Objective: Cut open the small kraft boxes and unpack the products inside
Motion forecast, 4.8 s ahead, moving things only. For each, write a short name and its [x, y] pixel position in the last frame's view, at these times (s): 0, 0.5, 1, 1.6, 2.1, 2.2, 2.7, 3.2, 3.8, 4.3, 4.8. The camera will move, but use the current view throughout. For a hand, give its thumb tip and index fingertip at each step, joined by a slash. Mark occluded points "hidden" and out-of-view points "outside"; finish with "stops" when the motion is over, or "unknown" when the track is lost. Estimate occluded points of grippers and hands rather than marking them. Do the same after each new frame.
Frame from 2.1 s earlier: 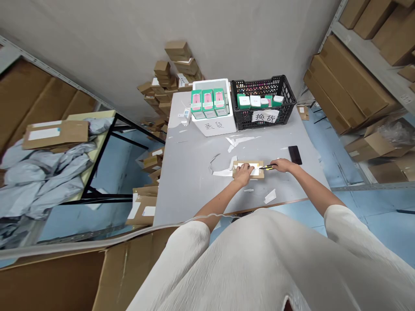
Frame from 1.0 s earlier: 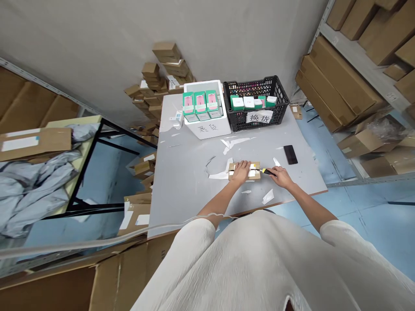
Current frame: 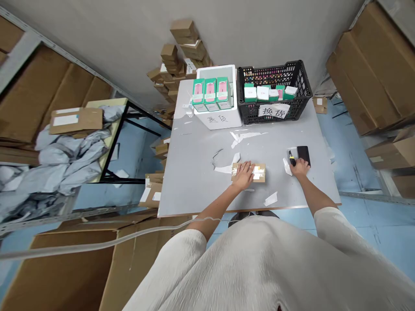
left hand: [252, 174]/[255, 165] [245, 177]/[240, 164] [238, 177]/[236, 165] [238, 176]/[239, 173] [240, 184]/[250, 179] [240, 183]/[250, 179] [235, 182]/[236, 170] [241, 183]/[242, 159] [240, 185]/[237, 160] [240, 185]/[237, 160] [243, 187]/[241, 163]
right hand: [290, 163]/[293, 162] [283, 166]/[284, 162] [266, 172]/[266, 166] [263, 162]/[264, 163] [259, 170]/[263, 162] [260, 170]/[263, 161] [272, 171]/[273, 161] [269, 172]/[266, 168] [246, 179]/[247, 176] [247, 178]/[243, 173] [250, 180]/[247, 176]

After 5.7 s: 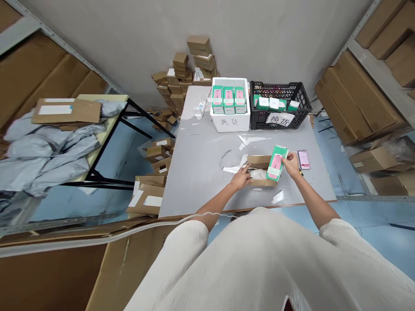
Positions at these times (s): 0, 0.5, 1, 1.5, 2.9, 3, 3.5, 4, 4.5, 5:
small kraft shipping box: [261, 171] [245, 152] [236, 147] [239, 149] stops
green and pink product box: [277, 163] [273, 162] [259, 169] [256, 174] [261, 176] stops
light green bottle: hidden hidden hidden hidden hidden hidden hidden hidden [259, 175] [266, 165]
left hand: [252, 182]/[249, 181] [238, 163]/[238, 163] [236, 161]/[238, 155] [253, 177]/[251, 164] [260, 185]/[264, 175] [261, 185]/[263, 176] [260, 186]/[253, 181] [259, 186]/[254, 182] [258, 185]/[258, 168] [260, 187]/[259, 166]
right hand: [281, 158]/[288, 156] [278, 158]/[285, 155] [261, 170]/[265, 160] [258, 178]/[261, 165] [268, 173]/[263, 167] [269, 173]/[265, 170] [261, 178]/[262, 179] [260, 182]/[259, 177] [261, 179]/[262, 174] [274, 159]/[278, 152]

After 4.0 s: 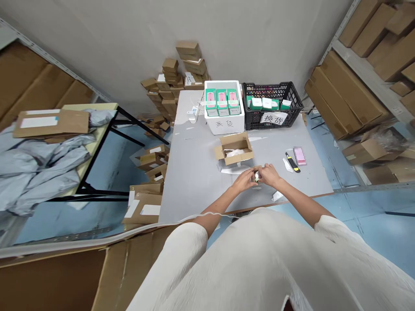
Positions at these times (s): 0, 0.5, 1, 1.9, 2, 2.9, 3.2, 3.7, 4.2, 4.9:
light green bottle: hidden [257, 174] [263, 162] [258, 151] [258, 151] [256, 151] [255, 149] [255, 148] [256, 152] [259, 156]
left hand: [258, 185]/[253, 181] [256, 184]/[255, 167] [259, 185]/[256, 165] [257, 160]/[252, 149] [255, 158]/[253, 148] [259, 157]/[253, 149] [256, 154]/[251, 147] [257, 151]/[255, 148] [254, 148]/[255, 153] [262, 165]/[257, 153]
right hand: [259, 180]/[257, 175] [260, 177]/[260, 172] [271, 156]/[274, 149] [260, 155]/[258, 149] [261, 153]/[260, 149] [260, 152]/[264, 151] [259, 155]/[262, 150] [259, 154]/[259, 148] [260, 150]/[258, 149] [262, 160]/[261, 144]

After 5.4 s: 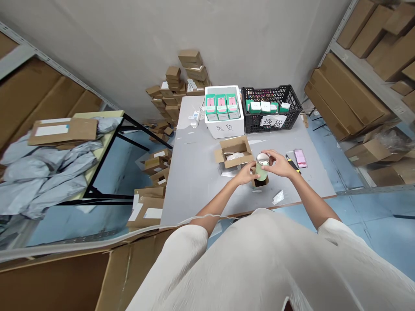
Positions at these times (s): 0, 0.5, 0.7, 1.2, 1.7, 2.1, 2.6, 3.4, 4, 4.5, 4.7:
light green bottle: [262, 167] [262, 172] [262, 173] [259, 175] [259, 177] hidden hidden hidden hidden hidden hidden
left hand: [261, 176]/[261, 163] [257, 187]/[255, 166] [258, 188]/[255, 165] [257, 185]/[255, 163] [255, 185]/[250, 165] [255, 179]/[252, 171] [257, 182]/[256, 175] [257, 183]/[257, 176] [256, 183]/[258, 175] [256, 186]/[258, 174] [253, 185]/[256, 174]
right hand: [260, 167]/[260, 153] [262, 175]/[262, 162] [262, 175]/[264, 163] [256, 181]/[259, 170] [264, 172]/[264, 166] [264, 175]/[263, 169] [263, 180]/[262, 174] [263, 181]/[262, 177] [264, 180]/[262, 176] [264, 185]/[261, 177] [262, 183]/[259, 176]

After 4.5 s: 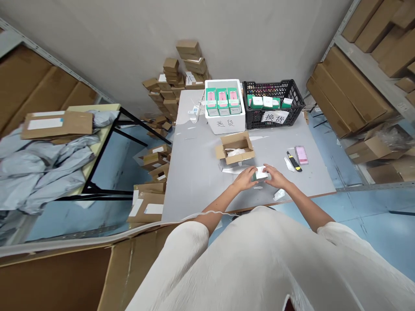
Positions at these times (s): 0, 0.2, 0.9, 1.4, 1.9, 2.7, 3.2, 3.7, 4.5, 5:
green and pink product box: [261, 174] [259, 173] [268, 164] [292, 132] [299, 90] [292, 92] [282, 96] [285, 99] stops
left hand: [257, 182]/[259, 171] [254, 181]/[257, 170] [262, 173]/[263, 161] [282, 147]/[279, 137] [279, 140]/[277, 132] [275, 144]/[276, 141] [272, 145]/[273, 141] [269, 146]/[271, 141] [222, 161]/[214, 155] [228, 168]/[228, 157]
right hand: [265, 181]/[263, 174] [263, 180]/[261, 173] [271, 170]/[274, 163] [293, 136]/[298, 128] [297, 101]/[302, 93] [290, 101]/[293, 94] [280, 107]/[283, 99] [284, 113]/[284, 106] [254, 151]/[249, 146] [253, 158]/[249, 154]

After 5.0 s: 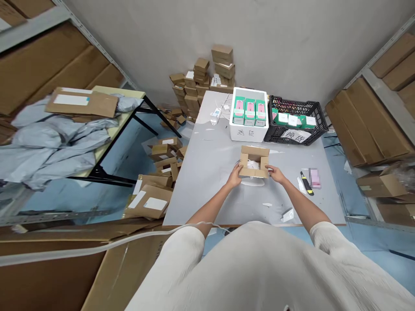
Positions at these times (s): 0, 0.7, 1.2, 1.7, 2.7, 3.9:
small kraft shipping box: [254, 162] [249, 166] [210, 172] [145, 184] hidden hidden
left hand: [242, 178]/[244, 167] [236, 177]/[228, 170] [202, 192]/[192, 182] [146, 209]/[129, 199] [144, 244]/[128, 237] outside
right hand: [269, 173]/[264, 167] [262, 176]/[260, 170] [228, 179]/[228, 166] unknown

